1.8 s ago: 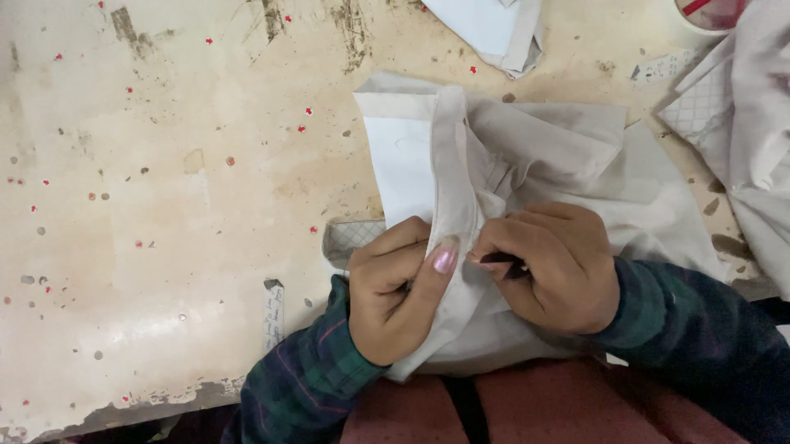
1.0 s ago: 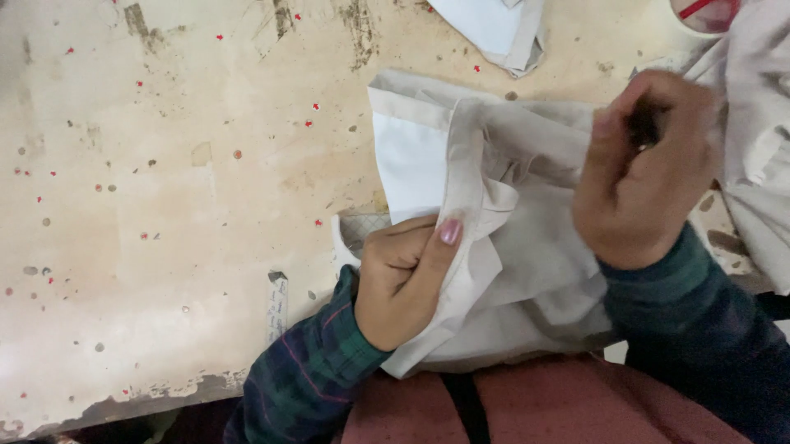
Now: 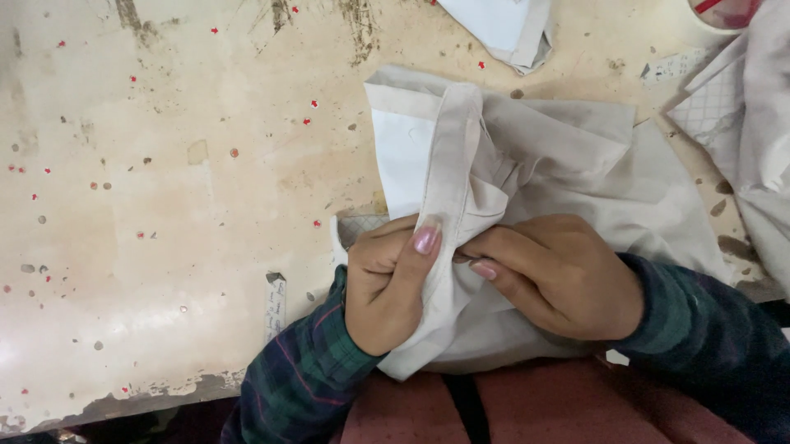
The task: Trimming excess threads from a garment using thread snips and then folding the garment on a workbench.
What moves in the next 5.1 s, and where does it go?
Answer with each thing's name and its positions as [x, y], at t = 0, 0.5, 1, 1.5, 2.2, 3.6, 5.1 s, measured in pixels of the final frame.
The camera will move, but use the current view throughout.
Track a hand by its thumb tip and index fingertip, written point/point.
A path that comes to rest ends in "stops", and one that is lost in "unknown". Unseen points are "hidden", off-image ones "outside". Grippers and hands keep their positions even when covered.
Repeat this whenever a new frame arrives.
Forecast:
off-white embroidered shirt: [531, 203] [526, 204] [537, 206] [528, 207] [517, 241] [482, 255] [375, 217]
green thread snips: [469, 258] [535, 224] [510, 287] [563, 269] [651, 60] [650, 70] [650, 70]
left hand: [431, 228]/[403, 284] [432, 227]/[402, 285] [455, 237]/[427, 290] [447, 231]/[418, 288] [427, 235]/[391, 279] [329, 183]/[316, 155] [101, 422]/[128, 370]
right hand: [484, 267]/[466, 255] [545, 228]/[514, 229] [499, 260]/[487, 265] [486, 272]/[502, 251] [646, 61]/[638, 31] [674, 243]/[690, 196] [760, 243]/[734, 229]

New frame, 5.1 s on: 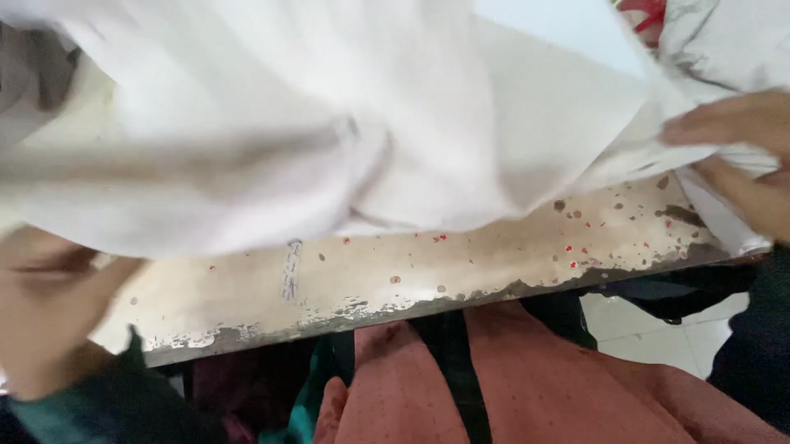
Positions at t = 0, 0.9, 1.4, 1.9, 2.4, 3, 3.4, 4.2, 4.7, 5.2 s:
off-white embroidered shirt: [370, 123] [432, 168] [420, 171] [424, 182] [419, 183] [391, 167] [419, 166] [409, 186] [404, 175] [401, 173]
left hand: [169, 244]/[188, 223] [305, 236]/[285, 209] [361, 242]/[334, 204] [324, 227]/[313, 199] [319, 177]/[325, 166] [245, 141]/[251, 132] [232, 208]/[249, 207] [250, 210]/[241, 209] [254, 221]/[253, 228] [257, 228]/[252, 228]
right hand: [669, 172]/[645, 159] [584, 191]/[609, 145] [543, 198]/[553, 150] [538, 218]/[546, 152] [375, 160]/[337, 121] [331, 125]/[315, 89] [590, 123]/[555, 94] [371, 179]/[363, 169] [278, 208]/[269, 212] [280, 217]/[275, 215]

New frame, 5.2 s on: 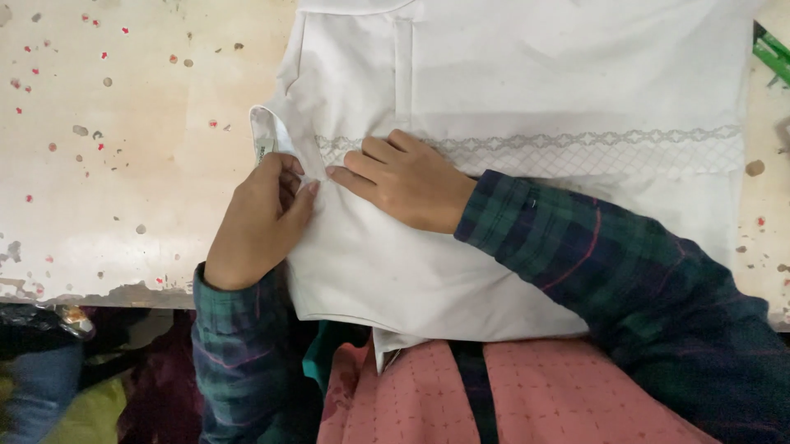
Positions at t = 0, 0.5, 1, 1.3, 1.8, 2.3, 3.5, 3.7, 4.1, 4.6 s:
off-white embroidered shirt: [512, 154] [516, 159] [506, 168] [515, 169] [495, 167] [517, 167] [536, 210] [549, 219] [520, 211] [516, 215]
left hand: [312, 182]/[302, 178] [311, 172]/[297, 182] [316, 174]/[298, 183] [317, 171]/[299, 185] [315, 174]/[294, 187] [316, 176]/[295, 187] [346, 233]/[329, 245] [386, 240]/[363, 221] [421, 261]/[413, 213] [353, 362]/[364, 332]
right hand: [348, 178]/[341, 174] [349, 183]/[341, 180] [472, 194]/[453, 179] [719, 169]/[686, 155] outside [725, 151]/[737, 150] [755, 250]/[769, 251] [659, 201]/[678, 156] [394, 72]/[364, 45] [432, 108]/[394, 91]

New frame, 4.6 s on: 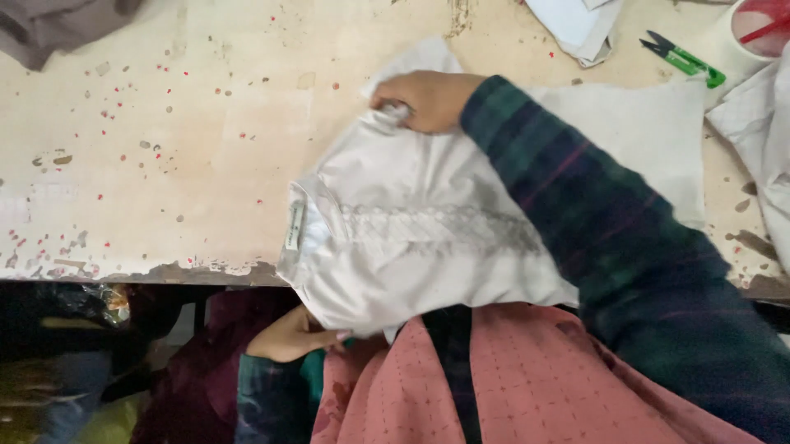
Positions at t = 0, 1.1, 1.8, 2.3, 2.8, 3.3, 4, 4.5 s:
off-white embroidered shirt: [481, 203] [455, 133] [442, 163] [437, 163] [545, 169] [533, 178] [548, 170] [549, 169]
left hand: [343, 335]/[356, 314] [446, 230]/[437, 190] [389, 232]/[394, 191] [246, 188]/[235, 205] [522, 260]/[563, 242] [462, 235]/[467, 236] [501, 259]/[476, 258] [503, 259]/[484, 253]
right hand: [408, 121]/[379, 110] [556, 274]/[553, 216] [561, 227]/[588, 167] [543, 255]/[549, 198] [671, 196]/[727, 163] [611, 224]/[629, 176] [538, 234]/[530, 242] [518, 251]/[532, 239]

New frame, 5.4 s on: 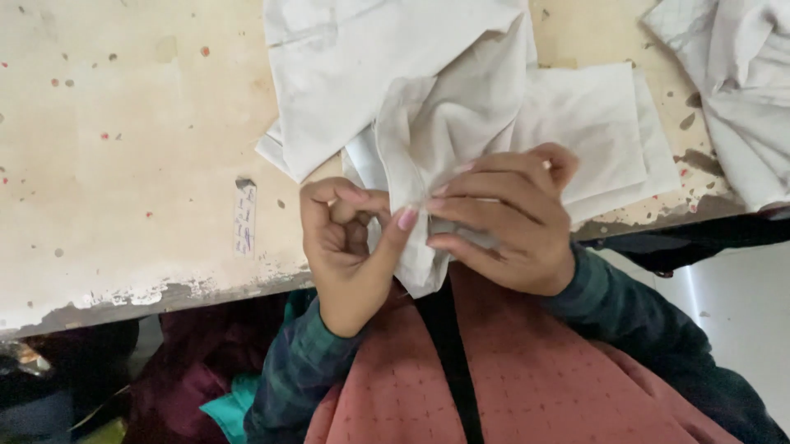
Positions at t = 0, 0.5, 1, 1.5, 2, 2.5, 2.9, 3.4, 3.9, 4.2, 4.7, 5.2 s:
off-white embroidered shirt: [444, 117] [439, 116] [428, 105] [412, 101] [426, 116] [429, 112] [434, 123] [446, 123] [451, 90] [453, 83] [440, 94] [443, 96]
left hand: [408, 213]/[361, 208] [414, 228]/[354, 199] [411, 238]/[409, 178] [407, 215]/[419, 203] [414, 234]/[409, 233] [412, 224]/[409, 210] [380, 250]/[394, 268] [386, 248]/[397, 267] [401, 168]/[393, 164] [385, 177]/[385, 171] [371, 201]/[376, 215] [365, 199]/[368, 204]
right hand: [427, 226]/[440, 211] [424, 243]/[425, 212] [421, 63]/[426, 55] [429, 67]/[437, 60] [443, 213]/[435, 212] [445, 215]/[438, 218] [540, 191]/[521, 170] [524, 220]/[516, 203] [539, 218]/[548, 189] [549, 183]/[561, 179] [556, 176]/[577, 160] [547, 172]/[544, 176]

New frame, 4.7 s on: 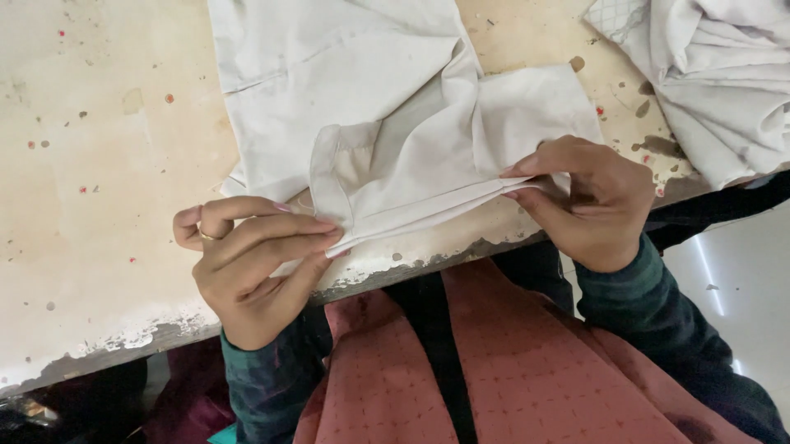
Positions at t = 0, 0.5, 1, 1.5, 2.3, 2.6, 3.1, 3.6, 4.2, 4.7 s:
off-white embroidered shirt: [383, 123] [387, 124] [400, 120] [369, 140] [370, 148] [366, 148] [351, 147] [355, 143] [360, 146] [355, 119]
left hand: [328, 232]/[333, 246] [325, 229]/[328, 235] [432, 202]/[455, 223] [333, 257]/[353, 263] [296, 270]/[314, 282] [288, 269]/[310, 280] [302, 256]/[325, 268] [294, 253]/[313, 264] [280, 215]/[282, 223] [354, 282]/[367, 271]
right hand: [511, 185]/[526, 169] [501, 183]/[496, 188] [492, 208]/[498, 210] [571, 236]/[546, 226] [576, 230]/[639, 204] [572, 225]/[622, 209] [554, 217]/[581, 209] [554, 204]/[562, 201] [552, 139]/[563, 120] [561, 209]/[551, 193]

